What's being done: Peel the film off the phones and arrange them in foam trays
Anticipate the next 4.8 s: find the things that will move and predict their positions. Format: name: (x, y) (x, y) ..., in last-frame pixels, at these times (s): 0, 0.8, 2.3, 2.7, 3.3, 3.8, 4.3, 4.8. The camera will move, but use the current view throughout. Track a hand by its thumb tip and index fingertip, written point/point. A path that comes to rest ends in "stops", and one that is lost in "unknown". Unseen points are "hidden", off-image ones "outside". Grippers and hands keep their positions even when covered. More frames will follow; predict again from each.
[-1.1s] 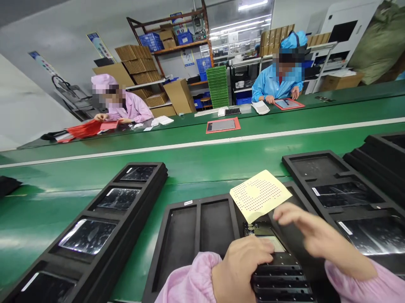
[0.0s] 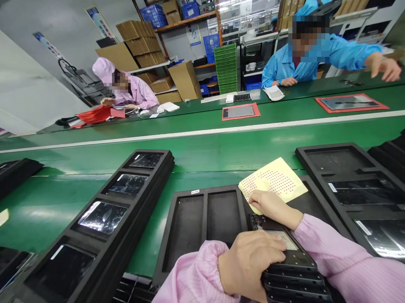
stack of black phones: (288, 265) (294, 278) (291, 263) (288, 265) (287, 266) (292, 264) (290, 265) (286, 264)
left hand: (295, 300)/(293, 261) (295, 302)/(294, 266) (305, 300)/(289, 251) (298, 290)/(293, 254) (298, 288)/(294, 256) (302, 294)/(290, 253) stops
right hand: (249, 202)/(250, 204) (249, 203)/(251, 204) (328, 271)/(336, 279) (323, 280)/(320, 289) (313, 274)/(310, 284) (323, 271)/(324, 287) (316, 269)/(330, 301) (305, 270)/(318, 288)

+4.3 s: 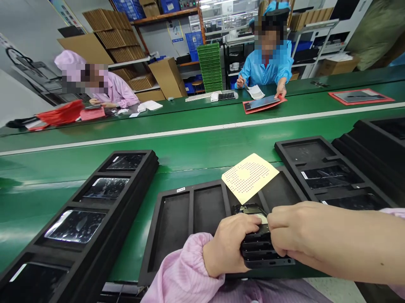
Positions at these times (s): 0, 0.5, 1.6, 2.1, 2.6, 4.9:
stack of black phones: (263, 242) (260, 242) (266, 247) (266, 243) (263, 235) (252, 223)
left hand: (272, 262)/(264, 233) (273, 263)/(264, 231) (271, 259)/(263, 233) (267, 261)/(265, 231) (255, 270)/(262, 217) (179, 272)/(164, 239)
right hand: (283, 241)/(293, 264) (275, 244)/(283, 256) (262, 232)/(263, 228) (284, 265)/(292, 258) (279, 249)/(275, 242) (275, 227)/(271, 210)

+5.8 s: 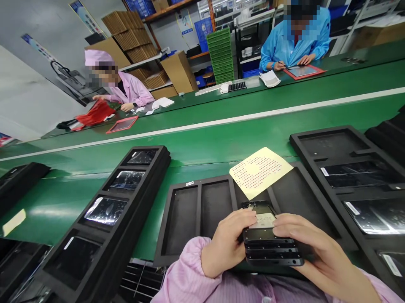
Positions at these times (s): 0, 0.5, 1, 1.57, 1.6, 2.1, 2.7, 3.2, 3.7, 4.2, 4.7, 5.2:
stack of black phones: (268, 237) (265, 228) (266, 229) (266, 228) (267, 226) (262, 228) (259, 250) (255, 247) (267, 241) (269, 245) (266, 245) (269, 249)
left hand: (252, 236)/(261, 223) (251, 229)/(258, 215) (256, 235)/(260, 216) (261, 244)/(256, 208) (263, 248)/(254, 204) (263, 262)/(256, 219) outside/(245, 236) (234, 297)/(242, 232) (274, 294)/(255, 231) outside/(253, 235) outside/(251, 235) outside/(255, 238)
right hand: (295, 250)/(283, 232) (287, 239)/(278, 227) (288, 239)/(279, 230) (289, 234)/(280, 223) (290, 233)/(281, 221) (270, 237)/(265, 213) (264, 265)/(263, 247) (257, 258)/(256, 241) (277, 259)/(272, 236) (278, 267)/(271, 239) (280, 270)/(270, 240) (278, 271)/(272, 244)

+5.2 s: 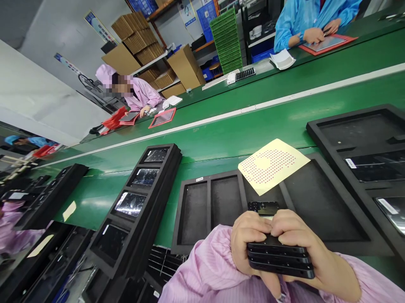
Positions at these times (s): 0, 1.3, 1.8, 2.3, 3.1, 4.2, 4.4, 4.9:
stack of black phones: (277, 250) (246, 256) (243, 265) (260, 229) (275, 251) (282, 250) (282, 252) (282, 248)
left hand: outside/(262, 237) (246, 217)/(263, 250) (238, 234)/(261, 255) (222, 195)/(259, 209) (280, 271)/(264, 238) (287, 269)/(269, 237) (282, 264)/(269, 239) (287, 268)/(268, 236)

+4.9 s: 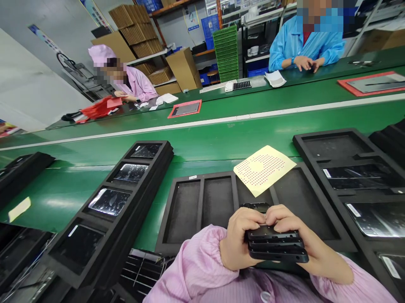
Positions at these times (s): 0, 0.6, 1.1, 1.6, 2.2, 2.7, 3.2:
stack of black phones: (275, 241) (274, 242) (278, 248) (275, 250) (276, 254) (276, 249) (267, 234)
left hand: (278, 259)/(262, 230) (282, 269)/(263, 232) (277, 267)/(264, 239) (271, 266)/(263, 239) (272, 268)/(264, 239) (272, 263)/(263, 238) (286, 267)/(262, 226)
right hand: (283, 247)/(275, 235) (286, 255)/(276, 237) (247, 183)/(247, 187) (246, 184)/(246, 185) (245, 184)/(245, 184) (241, 183)/(245, 185) (302, 262)/(297, 266)

